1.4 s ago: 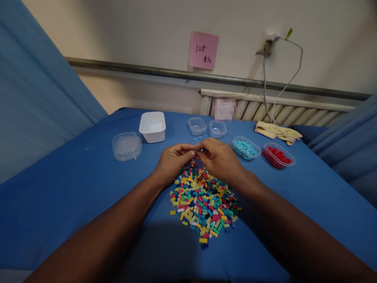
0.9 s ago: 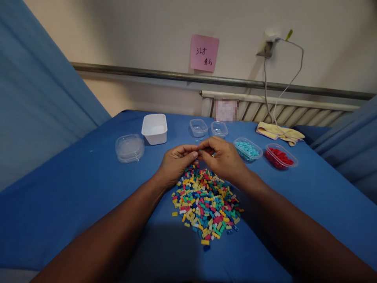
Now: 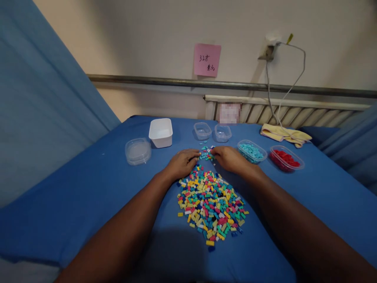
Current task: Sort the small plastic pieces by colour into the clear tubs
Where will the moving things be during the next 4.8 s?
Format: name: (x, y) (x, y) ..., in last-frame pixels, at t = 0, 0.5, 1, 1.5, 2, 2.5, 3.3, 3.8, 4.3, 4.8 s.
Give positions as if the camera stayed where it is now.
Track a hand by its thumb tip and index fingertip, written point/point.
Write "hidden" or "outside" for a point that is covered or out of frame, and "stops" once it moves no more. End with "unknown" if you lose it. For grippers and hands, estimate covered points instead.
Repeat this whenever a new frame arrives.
left hand: (198, 159)/(202, 156) (192, 158)/(198, 155) (191, 158)/(197, 154) (199, 156)/(200, 153) (205, 152)/(203, 150) (197, 158)/(201, 155) (196, 163)/(201, 158) (197, 159)/(200, 159) (202, 161)/(204, 161) (202, 157)/(203, 157)
right hand: (216, 156)/(210, 155) (217, 161)/(211, 157) (227, 151)/(224, 150) (237, 145)/(234, 143) (206, 156)/(199, 154) (217, 154)/(213, 151) (216, 160)/(213, 159) (229, 146)/(228, 147) (250, 139)/(247, 138) (232, 145)/(229, 143)

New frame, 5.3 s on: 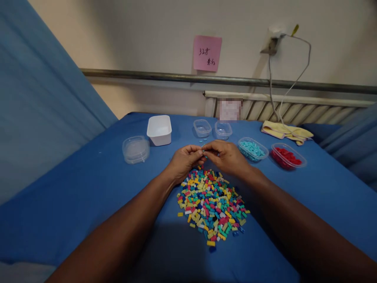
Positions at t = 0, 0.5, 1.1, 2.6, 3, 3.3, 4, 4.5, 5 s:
left hand: (207, 153)/(203, 152) (190, 147)/(190, 146) (190, 149)/(192, 148) (190, 149)/(192, 148) (190, 150)/(191, 149) (190, 149)/(191, 148) (187, 147)/(187, 146) (195, 149)/(197, 148) (206, 153)/(206, 155)
right hand: (206, 153)/(201, 152) (251, 136)/(249, 134) (212, 158)/(204, 155) (204, 157)/(203, 157) (232, 146)/(226, 143) (261, 145)/(257, 142) (227, 169)/(220, 166) (228, 165)/(222, 164) (228, 165)/(223, 164)

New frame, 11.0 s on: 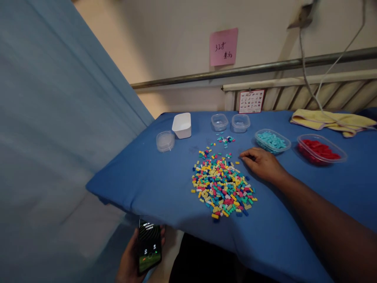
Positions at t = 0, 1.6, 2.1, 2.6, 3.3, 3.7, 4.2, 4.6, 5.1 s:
right hand: (243, 158)/(239, 157) (240, 158)/(235, 158) (224, 154)/(222, 157) (224, 156)/(220, 156) (226, 156)/(224, 160) (231, 151)/(229, 153) (230, 153)/(229, 155) (257, 138)/(257, 136) (224, 149)/(225, 149)

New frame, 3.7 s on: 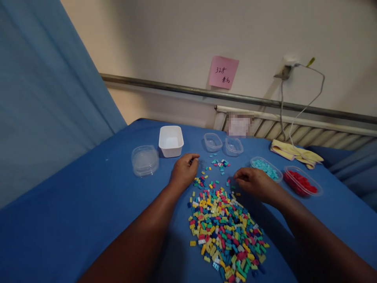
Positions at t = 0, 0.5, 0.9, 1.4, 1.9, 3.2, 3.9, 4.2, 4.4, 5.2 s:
right hand: (236, 180)/(233, 181) (235, 182)/(232, 184) (260, 167)/(256, 163) (224, 175)/(223, 175) (218, 172)/(216, 171) (277, 169)/(268, 167) (246, 165)/(239, 164) (229, 164)/(221, 157) (231, 166)/(222, 161) (277, 165)/(272, 161)

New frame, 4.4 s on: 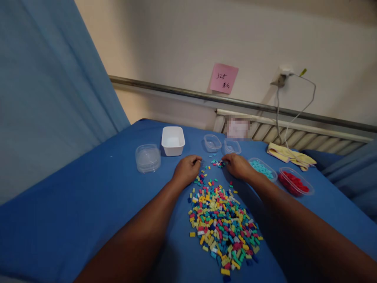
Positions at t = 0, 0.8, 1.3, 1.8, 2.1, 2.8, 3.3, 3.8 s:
left hand: (199, 162)/(203, 160) (199, 160)/(202, 158) (204, 162)/(205, 160) (211, 163)/(214, 163) (225, 158)/(227, 158) (211, 159)/(222, 158) (212, 157)/(217, 157) (241, 154)/(244, 153)
right hand: (229, 166)/(221, 161) (272, 165)/(268, 162) (240, 183)/(234, 182) stops

